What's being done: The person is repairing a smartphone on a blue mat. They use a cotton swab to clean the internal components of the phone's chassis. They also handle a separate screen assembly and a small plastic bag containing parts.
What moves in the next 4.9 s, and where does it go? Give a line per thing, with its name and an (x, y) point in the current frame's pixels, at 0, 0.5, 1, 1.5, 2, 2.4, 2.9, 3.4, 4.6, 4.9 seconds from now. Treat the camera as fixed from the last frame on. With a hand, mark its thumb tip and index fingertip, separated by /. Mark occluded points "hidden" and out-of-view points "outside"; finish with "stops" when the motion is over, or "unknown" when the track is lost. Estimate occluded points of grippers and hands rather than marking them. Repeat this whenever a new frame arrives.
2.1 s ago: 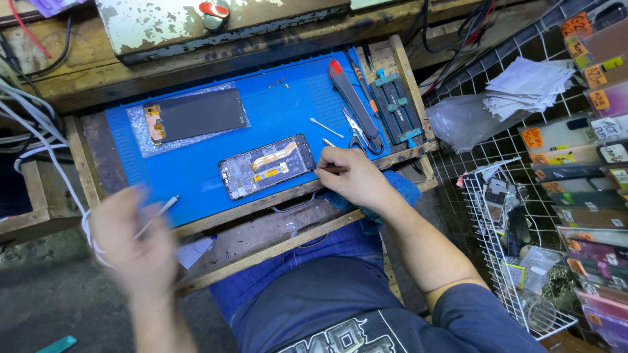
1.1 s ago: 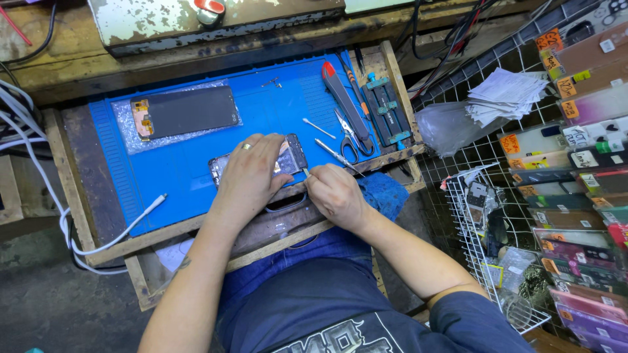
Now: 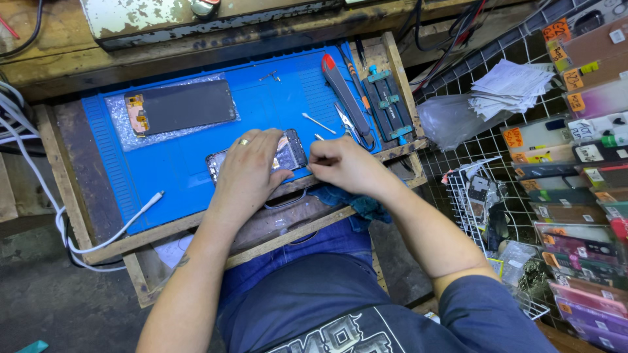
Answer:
opened phone chassis: (256, 159) (254, 161) (257, 161) (263, 164) (271, 170) (271, 171) (262, 157) (260, 157) (271, 170) (271, 170)
black phone screen assembly: (182, 108) (182, 108) (182, 108) (182, 108) (182, 108) (182, 108) (182, 108) (182, 108) (183, 114) (194, 109)
thin metal repair tool: (320, 138) (320, 138) (329, 139) (346, 151) (346, 150) (341, 151) (344, 154) hidden hidden hidden
left hand: (289, 178)/(281, 135) (287, 179)/(280, 137) (288, 178)/(280, 135) (289, 180)/(281, 136) (290, 191)/(285, 147) (291, 195)/(287, 148) (284, 176)/(275, 128) (214, 162)/(211, 150) (174, 141)/(169, 123) (165, 119)/(163, 116)
right hand: (311, 169)/(318, 168) (310, 175)/(317, 172) (313, 140)/(306, 129) (323, 151)/(322, 145) (325, 153)/(322, 148) (326, 153)/(322, 150) (347, 145)/(334, 141) (306, 148)/(298, 138) (262, 132)/(263, 126) (273, 125)/(271, 108)

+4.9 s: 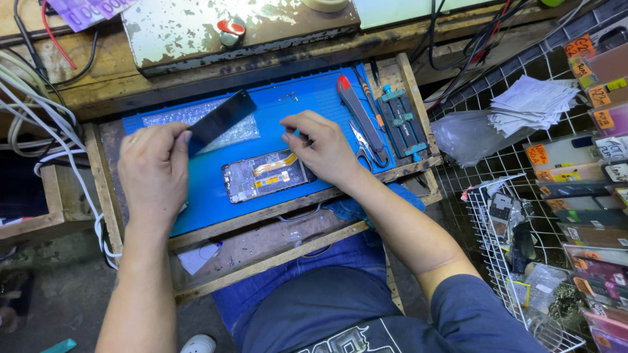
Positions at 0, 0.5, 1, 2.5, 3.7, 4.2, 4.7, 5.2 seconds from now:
black phone screen assembly: (214, 124) (266, 145) (279, 149) (289, 156) (286, 161) (290, 173) (172, 100) (236, 137)
thin metal repair tool: hidden (335, 161) (339, 162) hidden hidden hidden (351, 163) (350, 161)
left hand: (187, 133)/(186, 130) (219, 146)/(210, 126) (232, 162)/(231, 146) (240, 164)/(237, 148) (238, 173)/(226, 149) (255, 180)/(259, 167) (183, 130)/(173, 112) (235, 161)/(233, 148)
right hand: (285, 137)/(283, 122) (311, 136)/(306, 128) (326, 139)/(322, 130) (331, 145)/(328, 138) (339, 159)/(339, 153) (338, 171)/(338, 152) (346, 166)/(344, 161) (342, 164)/(339, 155)

